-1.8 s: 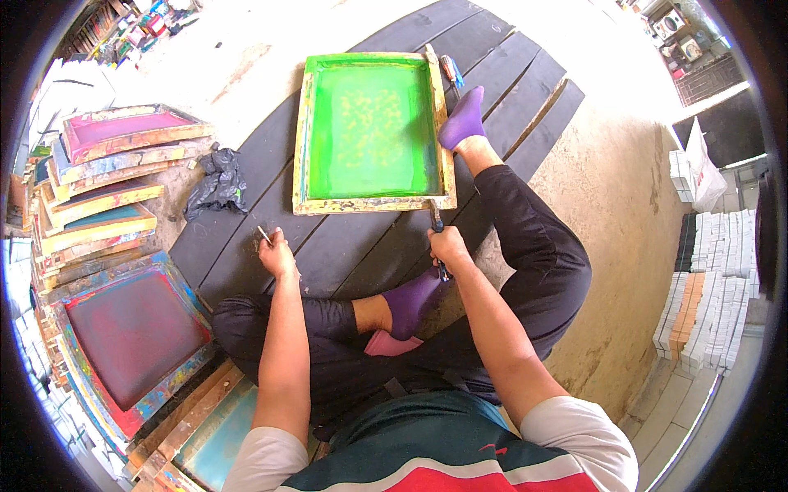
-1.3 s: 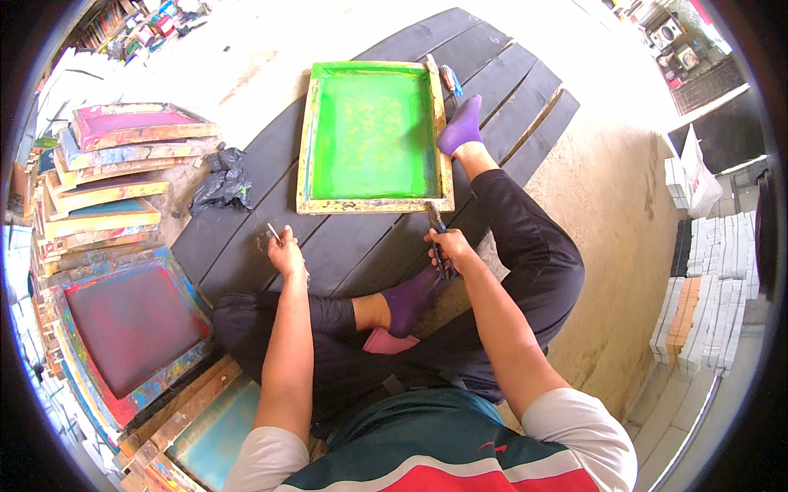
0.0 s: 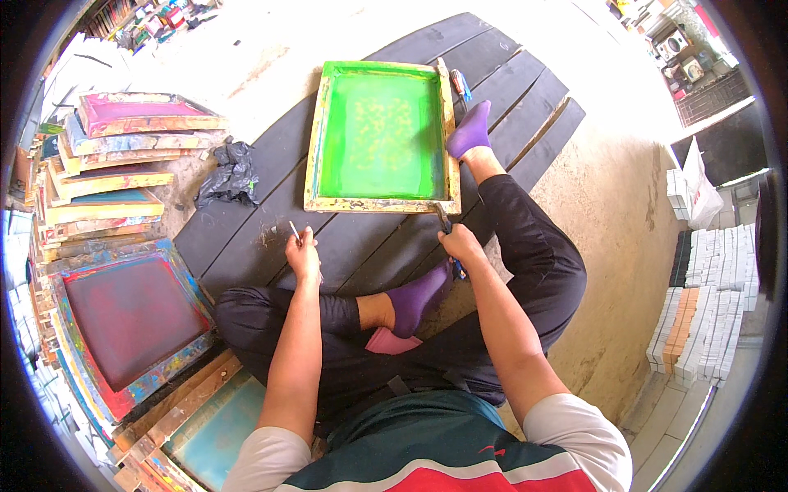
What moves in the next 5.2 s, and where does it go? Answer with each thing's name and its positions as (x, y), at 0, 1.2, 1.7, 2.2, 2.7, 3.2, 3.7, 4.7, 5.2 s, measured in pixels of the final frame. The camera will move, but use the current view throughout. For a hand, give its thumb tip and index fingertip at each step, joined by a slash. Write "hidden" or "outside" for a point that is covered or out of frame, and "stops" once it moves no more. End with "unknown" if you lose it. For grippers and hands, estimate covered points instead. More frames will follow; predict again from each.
pliers with dark blue handles: (449, 235) (454, 232) (399, 251) (367, 259) (436, 237) (442, 238) (439, 236) (447, 240) (449, 236)
thin screwdriver: (302, 245) (304, 250) (346, 242) (317, 246) (286, 243) (302, 243) (309, 245) (313, 249) (318, 247)
left hand: (308, 227)/(310, 235) (312, 234)/(314, 241) (360, 224)/(359, 221) (325, 228)/(325, 230) (290, 223)/(294, 232) (309, 226)/(311, 236) (318, 228)/(317, 238) (323, 234)/(325, 242) (328, 231)/(328, 237)
right hand: (439, 233)/(450, 241) (445, 234)/(451, 239) (387, 258)/(395, 261) (356, 264)/(363, 265) (424, 237)/(430, 245) (431, 236)/(437, 247) (433, 236)/(441, 247) (436, 240)/(444, 245) (440, 237)/(446, 243)

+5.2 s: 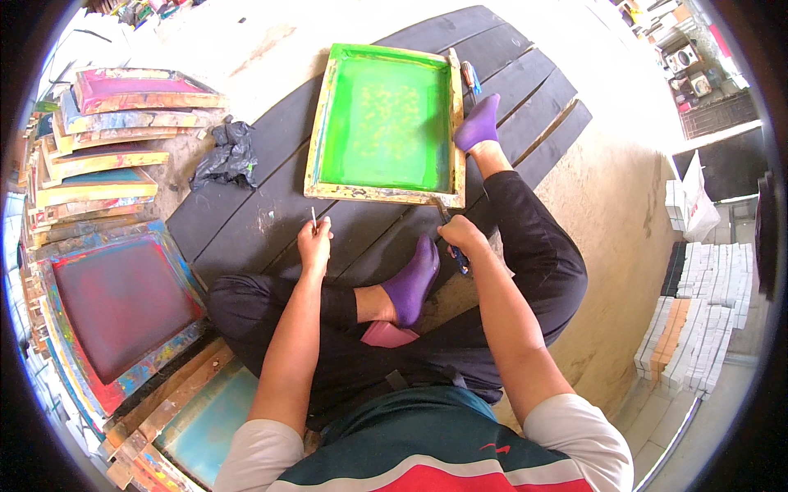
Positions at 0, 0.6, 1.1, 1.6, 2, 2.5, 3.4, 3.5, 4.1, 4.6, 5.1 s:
pliers with dark blue handles: (451, 230) (445, 233) (432, 239) (389, 258) (405, 249) (439, 233) (449, 228) stops
thin screwdriver: (316, 234) (319, 235) (330, 237) (341, 239) (315, 227) (262, 230) (273, 228) (273, 229) (287, 232) (293, 230) (310, 233)
left hand: (327, 218)/(327, 225) (331, 220)/(329, 229) (348, 226)/(347, 226) (355, 226)/(353, 231) (326, 212)/(324, 220) (268, 214)/(266, 219) (280, 212)/(278, 216) (279, 212)/(276, 217) (295, 215)/(295, 218) (301, 215)/(302, 218) (322, 219)/(323, 221)
right hand: (441, 231)/(447, 237) (438, 236)/(445, 237) (421, 244)/(428, 248) (376, 267)/(384, 273) (396, 250)/(398, 255) (430, 232)/(433, 239) (439, 229)/(450, 239) (441, 226)/(454, 234) (443, 226)/(455, 225) stops

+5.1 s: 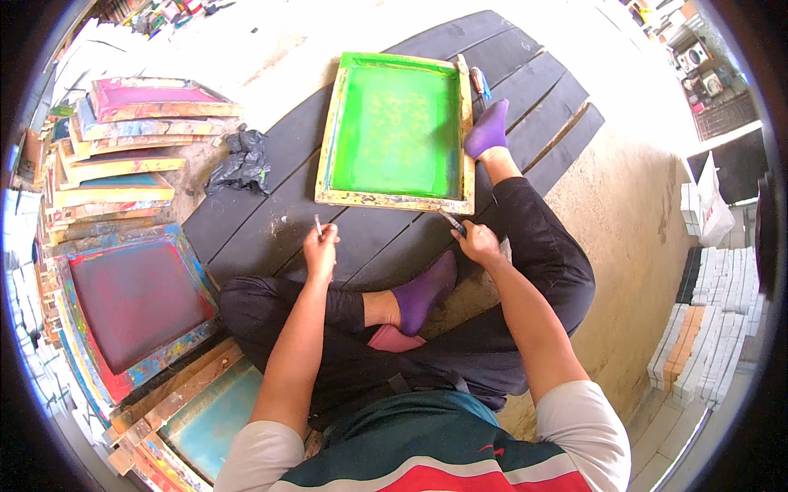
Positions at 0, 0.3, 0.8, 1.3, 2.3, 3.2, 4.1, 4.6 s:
pliers with dark blue handles: (462, 230) (420, 241) (390, 258) (431, 244) (459, 232) (413, 235) (381, 250) (390, 248)
thin screwdriver: (321, 239) (358, 242) (340, 247) (285, 235) (313, 240) (339, 238) (279, 233) (302, 258)
left hand: (333, 225)/(334, 227) (374, 228)/(375, 223) (350, 229)/(351, 234) (285, 214)/(290, 225) (319, 222)/(321, 234) (353, 219)/(357, 217) (298, 230)/(291, 233) (318, 264)/(309, 261)
right hand: (453, 232)/(465, 230) (411, 249)/(424, 243) (383, 270)/(384, 266) (423, 245)/(425, 247) (448, 233)/(455, 241) (405, 241)/(417, 238) (371, 253)/(382, 259) (380, 250)/(392, 260)

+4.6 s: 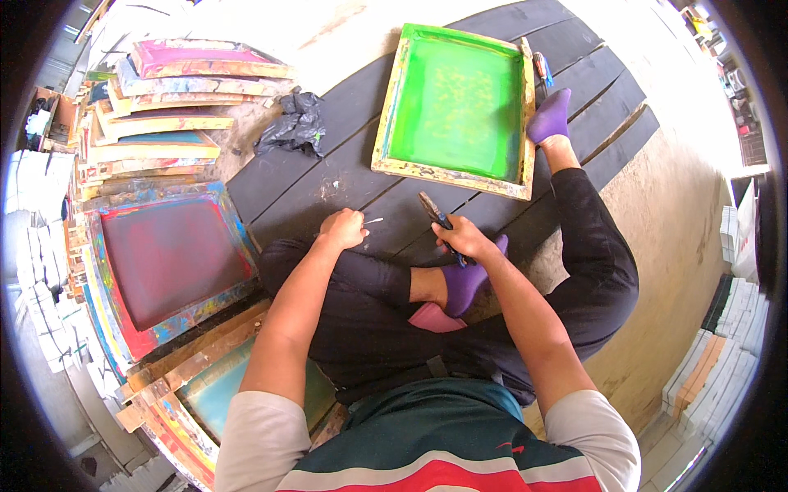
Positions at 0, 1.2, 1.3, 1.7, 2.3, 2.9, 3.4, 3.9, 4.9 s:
pliers with dark blue handles: (443, 224) (507, 220) (508, 220) (502, 217) (510, 212) (493, 226) (476, 241) (503, 218) (510, 213)
thin screwdriver: (351, 225) (326, 193) (323, 189) (352, 206) (404, 224) (433, 215) (424, 215) (351, 204) (333, 198)
left hand: (367, 233)/(358, 229) (335, 190)/(329, 191) (334, 186)/(328, 188) (360, 197)/(363, 197) (414, 219)/(416, 220) (448, 204)/(449, 206) (440, 203)/(437, 211) (359, 187)/(360, 197) (342, 185)/(340, 191)
right hand: (433, 225)/(444, 236) (501, 217)/(505, 228) (500, 217)/(505, 232) (496, 214)/(502, 234) (503, 212)/(519, 219) (482, 233)/(497, 230) (472, 257)/(467, 247) (497, 224)/(495, 224) (503, 216)/(510, 224)

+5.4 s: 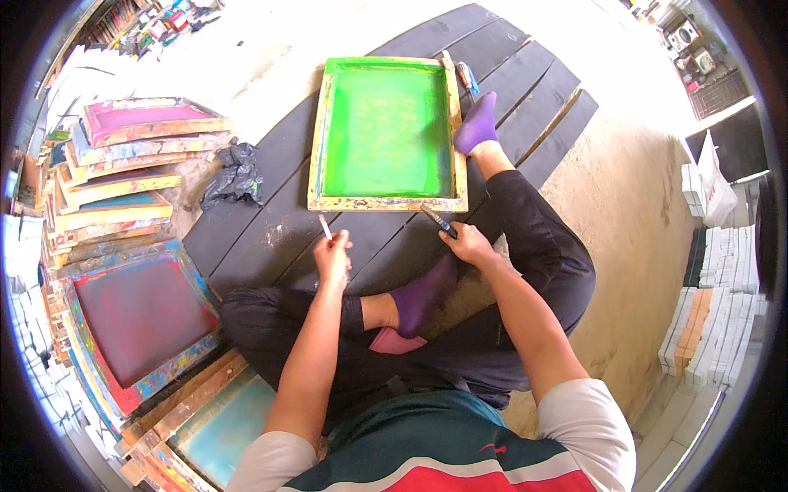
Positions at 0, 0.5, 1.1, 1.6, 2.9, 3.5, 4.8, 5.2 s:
pliers with dark blue handles: (448, 229) (416, 252) (440, 233) (445, 228) (418, 252) (440, 232) (414, 247) (414, 252)
thin screwdriver: (331, 242) (364, 247) (290, 244) (273, 243) (361, 245) (281, 249) (354, 243) (361, 245)
left hand: (344, 230)/(344, 235) (377, 231)/(378, 237) (298, 228)/(299, 235) (277, 225)/(280, 235) (370, 227)/(372, 234) (289, 231)/(290, 238) (368, 228)/(373, 231) (374, 231)/(376, 235)
right hand: (439, 234)/(449, 232) (411, 260)/(423, 268) (435, 231)/(437, 241) (435, 231)/(445, 245) (413, 259)/(420, 266) (434, 232)/(436, 244) (408, 255)/(421, 255) (407, 261)/(421, 268)

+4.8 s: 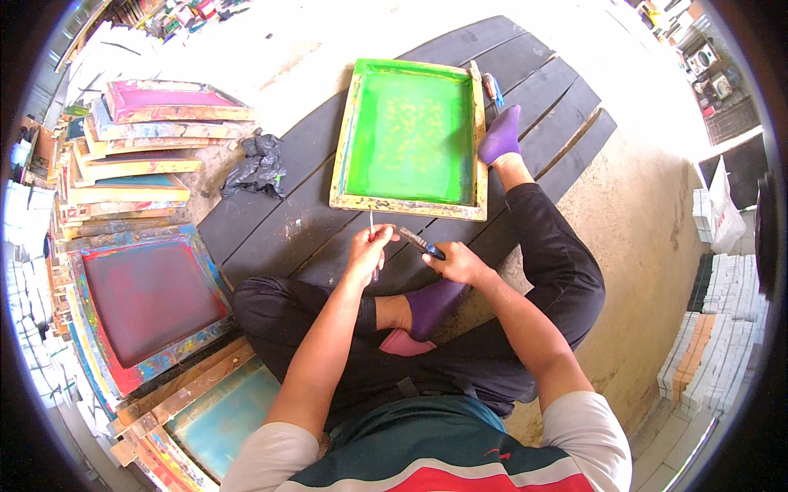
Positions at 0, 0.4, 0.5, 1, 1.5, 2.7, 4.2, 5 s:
pliers with dark blue handles: (432, 251) (431, 256) (432, 258) (457, 236) (459, 230) (434, 256) (461, 233) (432, 252)
thin screwdriver: (373, 242) (380, 245) (380, 245) (305, 236) (295, 231) (384, 245) (298, 234) (381, 241)
left hand: (389, 229)/(393, 232) (394, 232)/(396, 236) (391, 229)/(392, 233) (314, 223)/(313, 231) (304, 221)/(304, 230) (401, 230)/(400, 236) (306, 214)/(307, 227) (397, 228)/(398, 232)
right hand: (426, 258)/(437, 259) (425, 264)/(437, 272) (426, 263)/(435, 272) (450, 234)/(454, 250) (450, 229)/(459, 248) (427, 264)/(438, 268) (453, 235)/(466, 234) (425, 260)/(437, 265)

